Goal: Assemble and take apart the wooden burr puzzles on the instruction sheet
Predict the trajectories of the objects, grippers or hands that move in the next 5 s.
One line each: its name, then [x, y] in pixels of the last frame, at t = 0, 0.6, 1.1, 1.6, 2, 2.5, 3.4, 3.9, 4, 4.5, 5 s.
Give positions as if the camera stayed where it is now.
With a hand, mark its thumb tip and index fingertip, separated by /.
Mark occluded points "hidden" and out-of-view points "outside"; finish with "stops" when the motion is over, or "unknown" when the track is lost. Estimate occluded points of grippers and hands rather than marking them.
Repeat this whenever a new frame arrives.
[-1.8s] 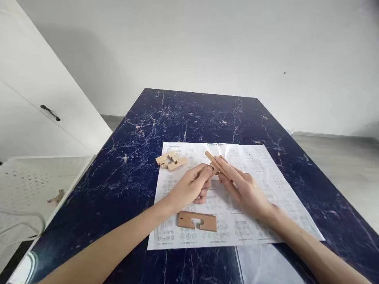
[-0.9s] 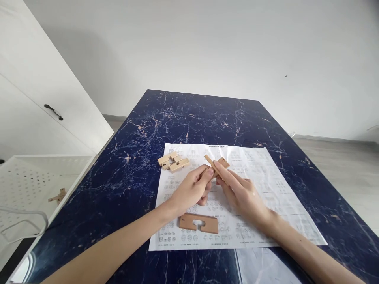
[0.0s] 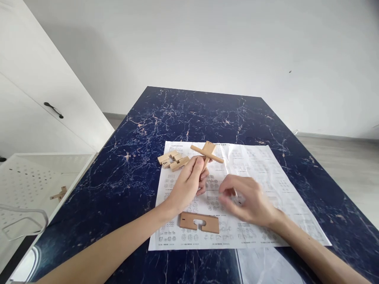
flat slotted wooden puzzle plank: [205, 159] [203, 155] [206, 157] [213, 162] [210, 163] [210, 162] [212, 168] stops
flat wooden puzzle crosspiece: [207, 154] [204, 151] [207, 155] [215, 161] [215, 164] [216, 162] [218, 166] stops
flat wooden plank with T-shaped notch: [199, 222] [199, 215] [234, 192] [253, 173] [246, 163] [240, 165] [228, 172] stops
left hand: [206, 158]/[205, 172] [203, 158]/[204, 173] [204, 160]/[208, 173] [210, 166]/[216, 169] [209, 168]/[213, 164] [209, 167]/[213, 166] [215, 173]/[219, 173] [216, 175]/[220, 174] [215, 175]/[220, 172] [215, 177]/[218, 176] [215, 176]/[220, 173]
right hand: [218, 196]/[219, 197] [209, 218]/[210, 210] [238, 173]/[236, 184] [252, 154]/[240, 163] [245, 158]/[242, 165] [240, 168]/[227, 160] [230, 187]/[224, 158] [228, 182]/[219, 160] [229, 181]/[220, 159] [229, 183]/[220, 159] [232, 180]/[222, 157]

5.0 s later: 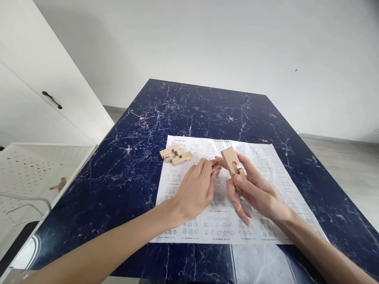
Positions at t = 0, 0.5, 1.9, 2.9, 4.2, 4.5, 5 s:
flat slotted wooden puzzle plank: [216, 166] [214, 165] [211, 162] [217, 168] [225, 177] [230, 174] [227, 170]
flat wooden puzzle crosspiece: [221, 162] [221, 161] [223, 162] [230, 164] [227, 165] [237, 168] [234, 166]
flat wooden plank with T-shaped notch: [233, 165] [229, 162] [222, 161] [228, 160] [231, 163] [227, 164] [224, 163]
left hand: [218, 171]/[222, 168] [216, 169]/[223, 166] [218, 165]/[217, 173] [215, 159]/[217, 170] [223, 168]/[224, 159] [224, 171]/[227, 155] [241, 190]/[233, 157]
right hand: [236, 175]/[226, 153] [237, 176]/[231, 151] [231, 173]/[221, 152] [236, 175]/[233, 146] [241, 174]/[229, 155] [235, 171]/[232, 146] [235, 172]/[228, 165]

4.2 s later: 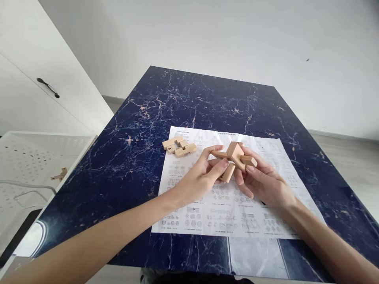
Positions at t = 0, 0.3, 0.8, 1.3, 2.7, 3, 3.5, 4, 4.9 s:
flat slotted wooden puzzle plank: [229, 170] [235, 167] [232, 163] [237, 158] [279, 136] stops
flat wooden puzzle crosspiece: [233, 158] [242, 161] [240, 159] [242, 169] [280, 137] stops
flat wooden plank with T-shaped notch: [236, 155] [231, 156] [229, 155] [228, 161] [278, 136] stops
notched wooden bar marked 1: [185, 150] [185, 150] [185, 150] [185, 150] [185, 150] [186, 148] [188, 146] [211, 170] [222, 168]
notched wooden bar marked 3: [177, 146] [177, 146] [177, 146] [177, 146] [177, 146] [177, 146] [185, 140] [212, 161] [216, 162]
notched wooden bar marked 2: [172, 142] [172, 142] [172, 142] [172, 142] [172, 142] [172, 142] [190, 147] [210, 153] [206, 157]
left hand: [230, 160]/[230, 151] [231, 163]/[233, 147] [250, 183]/[240, 150] [247, 178]/[238, 177] [233, 167]/[236, 161] [217, 162]/[219, 156] [196, 148]/[182, 131] [224, 184]/[213, 145] [214, 166]/[197, 159]
right hand: [248, 167]/[236, 147] [241, 164]/[238, 138] [241, 165]/[234, 158] [238, 173]/[233, 177] [245, 153]/[252, 162] [229, 166]/[238, 174] [230, 167]/[237, 174] [230, 166]/[237, 172] [226, 172]/[225, 167]

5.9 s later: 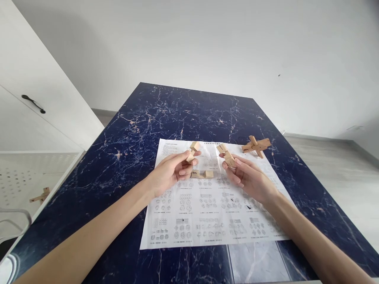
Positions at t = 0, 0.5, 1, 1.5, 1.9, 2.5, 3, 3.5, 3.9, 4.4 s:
notched wooden bar marked 1: [226, 155] [224, 157] [224, 158] [224, 159] [229, 160] [224, 170] [211, 183] [205, 159] [213, 168] [213, 174]
notched wooden bar marked 3: [202, 174] [202, 174] [202, 174] [204, 173] [202, 170] [209, 176] [215, 173] [228, 159] [216, 169] [217, 169]
notched wooden bar marked 2: [192, 151] [194, 154] [191, 157] [188, 159] stops
left hand: [193, 150]/[203, 156] [192, 152]/[206, 159] [195, 159]/[195, 157] [206, 180]/[200, 171] [207, 175]/[206, 174] [218, 189]/[212, 165] [216, 187]/[206, 186] [207, 164]/[212, 164] [221, 182]/[223, 179] [222, 189]/[219, 164]
right hand: [232, 159]/[223, 163] [234, 159]/[230, 171] [233, 159]/[225, 164] [234, 159]/[223, 162] [232, 169]/[223, 173] [227, 180]/[215, 177] [224, 175]/[219, 172] [234, 162]/[230, 156] [223, 175]/[225, 168] [223, 176]/[225, 170]

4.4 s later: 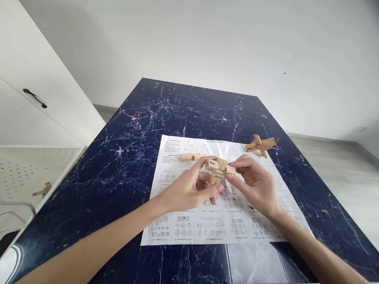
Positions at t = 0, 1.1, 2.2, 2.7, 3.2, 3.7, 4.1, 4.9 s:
notched wooden bar marked 1: [217, 173] [213, 177] [195, 156] [195, 156] [199, 159] [201, 158] [209, 169] [210, 171]
notched wooden bar marked 3: [221, 167] [216, 172] [195, 147] [193, 150] [198, 153] [199, 152] [209, 162] [207, 164]
notched wooden bar marked 2: [191, 157] [191, 157] [191, 166] [201, 167] [216, 180] [222, 166] [221, 170] [217, 170]
left hand: [226, 189]/[222, 163] [217, 168]/[216, 179] [195, 144]/[198, 160] [195, 146]/[196, 157] [201, 150]/[203, 159] [212, 166]/[202, 149] [222, 183]/[212, 155] [221, 184]/[210, 160]
right hand: [226, 175]/[229, 169] [221, 178]/[224, 176] [226, 166]/[220, 171] [218, 174]/[217, 170] [213, 184]/[211, 168] [223, 171]/[221, 165] [226, 172]/[218, 171] [221, 175]/[218, 168]

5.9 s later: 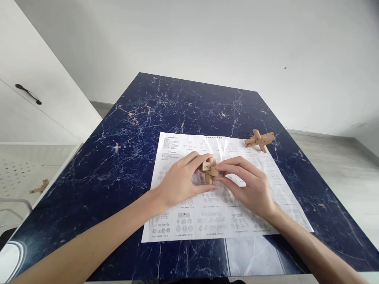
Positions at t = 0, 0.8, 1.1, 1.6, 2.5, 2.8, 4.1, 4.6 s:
flat slotted wooden puzzle plank: [260, 140] [260, 140] [260, 140] [260, 140] [260, 140] [260, 140] [271, 129] [228, 153]
flat wooden puzzle crosspiece: [260, 141] [260, 141] [260, 141] [260, 141] [260, 141] [260, 141] [272, 130] [233, 144]
flat wooden plank with T-shaped notch: [258, 140] [258, 140] [258, 140] [258, 140] [258, 140] [258, 140] [267, 131] [228, 161]
notched wooden bar marked 1: [210, 173] [214, 177] [215, 177] [246, 142] [252, 146] stops
notched wooden bar marked 3: [208, 165] [208, 169] [207, 173] [244, 144] [250, 146] stops
notched wooden bar marked 2: [215, 172] [219, 173] [219, 177] [249, 143] [254, 146] stops
left hand: [221, 189]/[216, 160] [226, 196]/[220, 166] [223, 198]/[224, 162] [213, 169]/[208, 155] [212, 172]/[212, 174] [211, 171]/[212, 174] [210, 169]/[210, 173] [212, 167]/[203, 147]
right hand: [219, 176]/[213, 170] [222, 175]/[217, 174] [222, 172]/[230, 190] [245, 146]/[238, 145] [212, 178]/[211, 184] [212, 177]/[212, 185] [282, 127]/[275, 133] [238, 156]/[239, 162]

